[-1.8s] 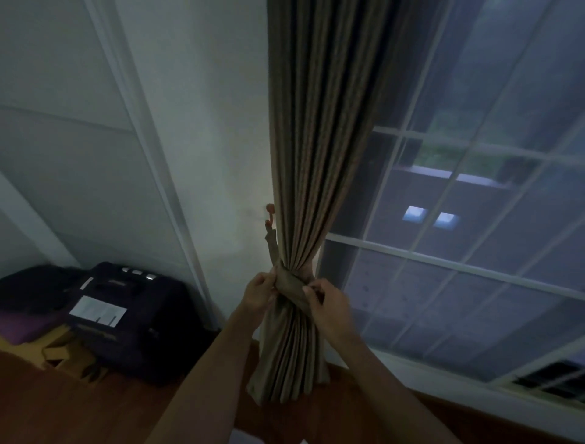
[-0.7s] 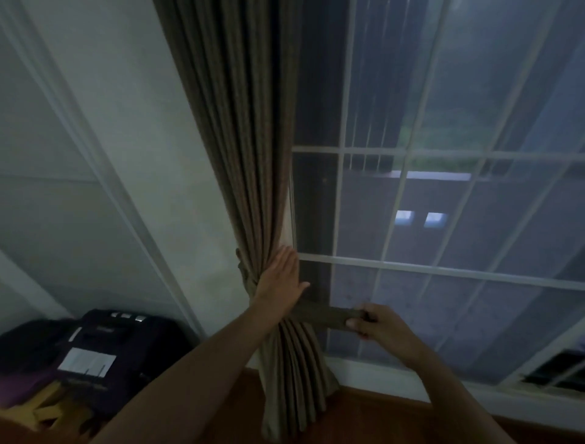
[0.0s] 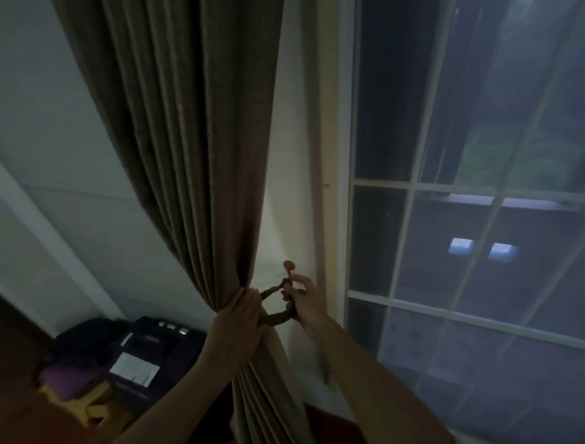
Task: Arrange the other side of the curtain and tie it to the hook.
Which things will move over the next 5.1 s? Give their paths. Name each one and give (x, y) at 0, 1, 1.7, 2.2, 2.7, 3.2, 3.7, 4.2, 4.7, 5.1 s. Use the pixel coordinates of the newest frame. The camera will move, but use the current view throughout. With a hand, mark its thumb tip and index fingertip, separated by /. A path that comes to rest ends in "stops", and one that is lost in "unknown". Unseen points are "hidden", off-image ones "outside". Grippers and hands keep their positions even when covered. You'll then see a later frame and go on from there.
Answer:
brown pleated curtain: (215, 229) (238, 231) (313, 229) (314, 220) (313, 232) (316, 231) (305, 240) (313, 240) (313, 250) (311, 248)
brown fabric curtain tieback: (277, 317) (289, 310) (314, 336) (309, 325) (305, 330) stops
left hand: (265, 328)/(251, 312) (268, 348)/(283, 325) (287, 332)/(293, 317) (289, 316)/(292, 317) (302, 357)/(294, 349) (299, 351)/(298, 346) (286, 277)/(286, 280) (290, 346)/(291, 339) (304, 354)/(305, 343) (291, 323)/(297, 336)
right hand: (286, 288)/(286, 279) (296, 299)/(292, 297) (334, 331)/(330, 315) (336, 317)/(333, 307) (319, 347)/(325, 357) (324, 346)/(325, 349) (326, 285)/(330, 300) (331, 367)/(333, 357) (327, 355)/(324, 350) (325, 327)/(318, 333)

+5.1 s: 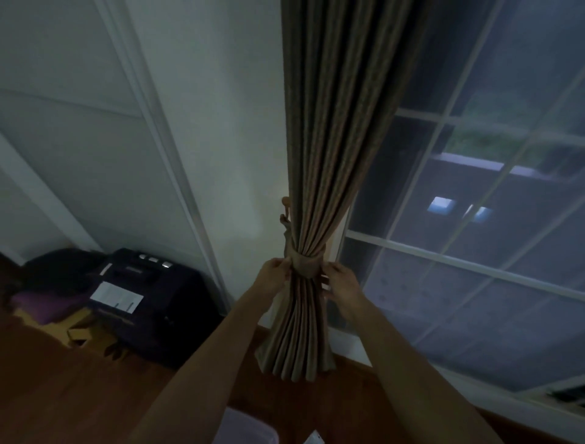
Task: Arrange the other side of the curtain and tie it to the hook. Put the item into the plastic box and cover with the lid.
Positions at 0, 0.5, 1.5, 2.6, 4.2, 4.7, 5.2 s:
brown pleated curtain: (324, 179) (358, 164) (285, 369) stops
clear plastic lid: (245, 432) (245, 432) (245, 432) (240, 439) hidden hidden outside
left hand: (288, 257)/(294, 269) (270, 271)/(272, 278) (181, 425)/(174, 367) (213, 428)/(206, 407) unknown
right hand: (322, 263)/(314, 268) (323, 273)/(319, 278) outside/(292, 433) outside/(280, 441) unknown

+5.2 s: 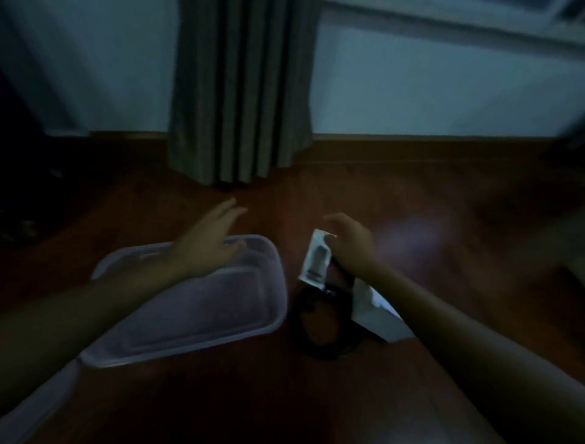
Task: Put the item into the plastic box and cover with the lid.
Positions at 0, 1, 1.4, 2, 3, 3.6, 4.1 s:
small white cardboard box: (379, 313) (234, 244) (190, 285) (173, 282) (142, 287) stops
white packet with dark item: (317, 259) (317, 259) (317, 259) (317, 259) (318, 258) (328, 241) (211, 274)
small black case: (345, 266) (345, 266) (345, 266) (345, 266) (343, 257) (346, 255) (258, 243)
left hand: (236, 241)/(238, 207) (208, 238)/(213, 218) (160, 293)/(166, 279) (157, 287)/(138, 259) (306, 237)/(310, 226) (327, 254)/(320, 250) (218, 295)/(209, 283)
right hand: (331, 235)/(327, 217) (253, 232)/(251, 232) (211, 283)/(206, 273) (190, 292)/(187, 268) (338, 257)/(346, 245) (343, 261)/(347, 263) (250, 249)/(259, 245)

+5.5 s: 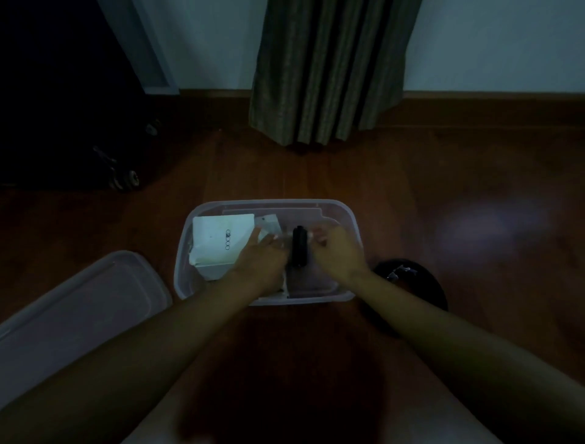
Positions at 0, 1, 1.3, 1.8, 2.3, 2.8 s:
white packet with dark item: (271, 243) (274, 279) stops
coiled black cable: (407, 293) (420, 268) (341, 240) (303, 248) (303, 248) (303, 253)
left hand: (282, 268)/(290, 243) (401, 231)/(407, 229) (324, 213)/(326, 203) (284, 232)/(283, 221) (290, 232)/(288, 217) (296, 233)/(293, 215)
right hand: (314, 238)/(306, 238) (445, 259)/(443, 242) (369, 220)/(366, 208) (329, 230)/(324, 230) (333, 233)/(329, 235) (327, 238)/(327, 224)

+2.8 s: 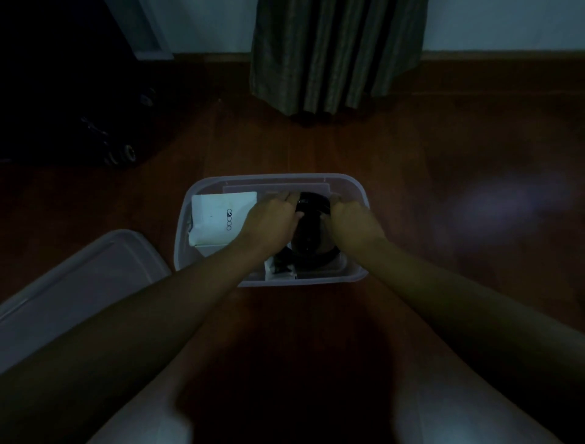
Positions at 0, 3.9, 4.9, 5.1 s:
clear plastic lid: (78, 293) (273, 218) (207, 133) (213, 130)
clear plastic box: (272, 230) (272, 230) (204, 139) (211, 136)
right hand: (334, 216)/(334, 202) (337, 264)/(360, 221) (283, 155)/(280, 138) (265, 183)/(253, 147)

